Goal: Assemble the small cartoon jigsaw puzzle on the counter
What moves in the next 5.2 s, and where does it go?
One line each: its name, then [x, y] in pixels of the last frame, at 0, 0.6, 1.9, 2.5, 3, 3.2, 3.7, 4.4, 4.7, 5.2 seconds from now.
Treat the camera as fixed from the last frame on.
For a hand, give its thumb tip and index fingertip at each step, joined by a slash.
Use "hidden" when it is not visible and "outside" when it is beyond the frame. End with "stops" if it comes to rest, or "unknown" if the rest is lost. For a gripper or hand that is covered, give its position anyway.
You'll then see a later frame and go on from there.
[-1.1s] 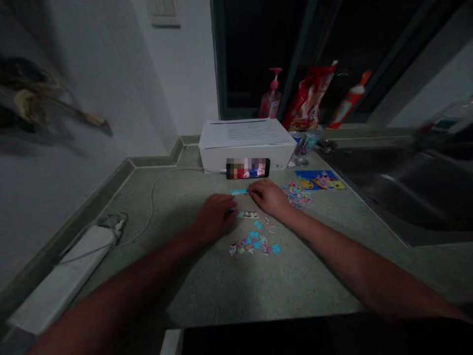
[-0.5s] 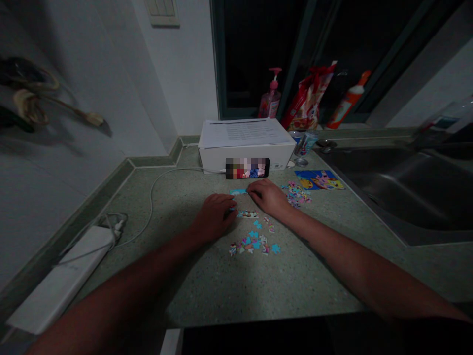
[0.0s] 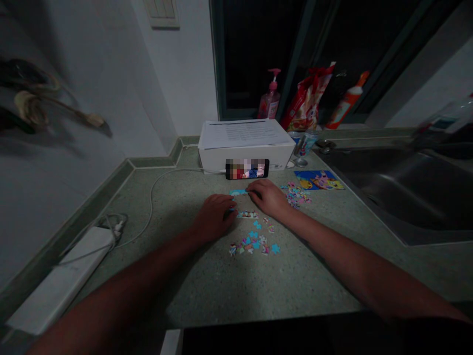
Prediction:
left hand: [235, 212]/[237, 207] [234, 210]/[236, 202] [232, 208]/[233, 193] [232, 207]/[233, 195] [232, 207]/[232, 194] [231, 207]/[232, 193] [231, 207]/[232, 194] [220, 206]/[228, 193] stops
right hand: [251, 193]/[246, 193] [262, 183]/[254, 181] [266, 202]/[257, 200] stops

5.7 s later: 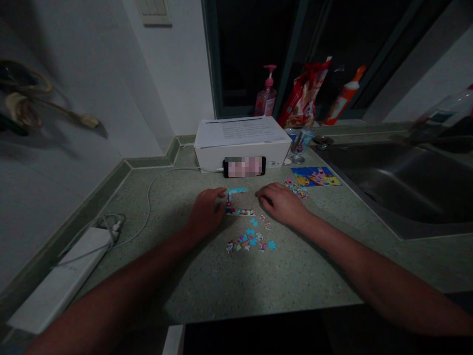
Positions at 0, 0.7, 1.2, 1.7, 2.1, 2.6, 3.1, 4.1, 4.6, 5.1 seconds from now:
right hand: [262, 199]/[256, 199] [262, 198]/[257, 199] [262, 199]/[257, 199] [262, 199]/[257, 197] [261, 200]/[259, 201] [261, 199]/[259, 202] [261, 200]/[258, 202] [265, 252]/[263, 258] [265, 250]/[260, 253] [265, 251]/[261, 254]

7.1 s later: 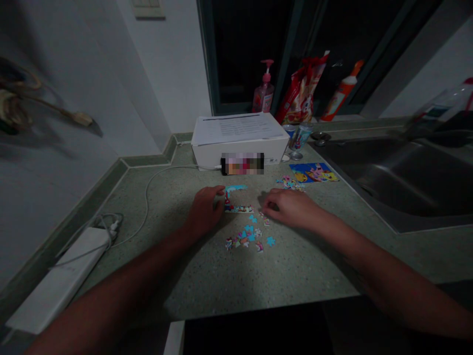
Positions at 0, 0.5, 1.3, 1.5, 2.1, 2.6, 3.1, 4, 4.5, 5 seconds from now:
right hand: [266, 209]/[267, 210] [266, 207]/[262, 208] [268, 205]/[263, 204] [268, 206]/[265, 205] [261, 220]/[257, 224] [261, 218]/[259, 222] [263, 218]/[260, 222] [262, 206]/[262, 209] [266, 204]/[266, 206] [266, 204]/[266, 206]

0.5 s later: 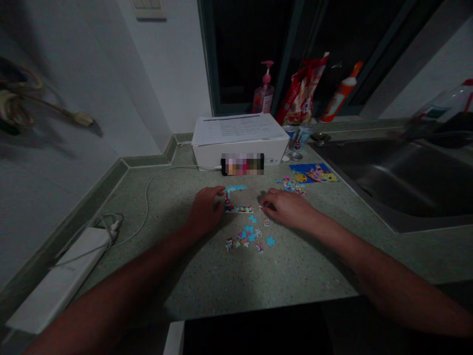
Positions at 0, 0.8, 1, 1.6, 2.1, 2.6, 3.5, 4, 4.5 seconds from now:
right hand: [266, 207]/[262, 208] [268, 205]/[263, 205] [268, 206]/[264, 206] [261, 220]/[257, 224] [261, 218]/[259, 222] [263, 219]/[260, 222] [262, 206]/[261, 209] [266, 204]/[266, 207] [266, 204]/[266, 207]

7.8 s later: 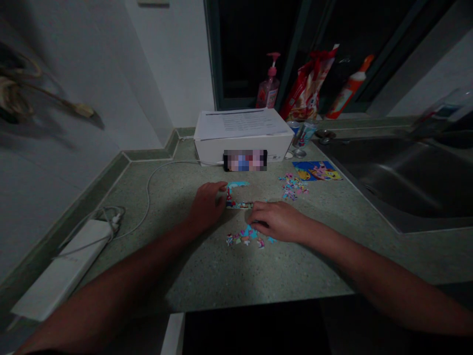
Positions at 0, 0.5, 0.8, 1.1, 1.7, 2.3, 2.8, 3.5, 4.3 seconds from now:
right hand: [254, 223]/[251, 228] [257, 234]/[253, 235] [256, 237]/[251, 235] [257, 236]/[248, 238] [256, 230]/[250, 233] [241, 244]/[235, 238] [248, 234]/[240, 239] [247, 237]/[244, 239] [230, 250]/[225, 242]

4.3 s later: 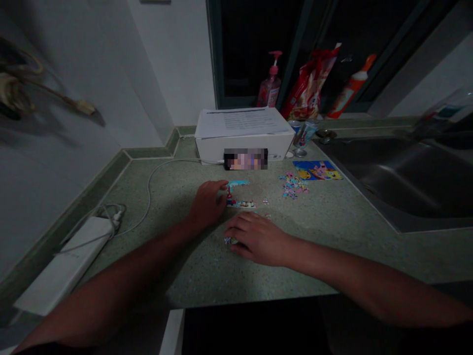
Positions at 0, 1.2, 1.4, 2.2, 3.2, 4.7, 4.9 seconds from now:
light blue puzzle piece: hidden [256, 216] [256, 216] [256, 216] [256, 215] [252, 183] [252, 184]
right hand: [230, 248]/[225, 240] [267, 196]/[265, 198] [272, 198]/[270, 201] [282, 225]/[276, 230] [261, 218]/[254, 217] [255, 182]/[252, 182] [255, 183]/[251, 182]

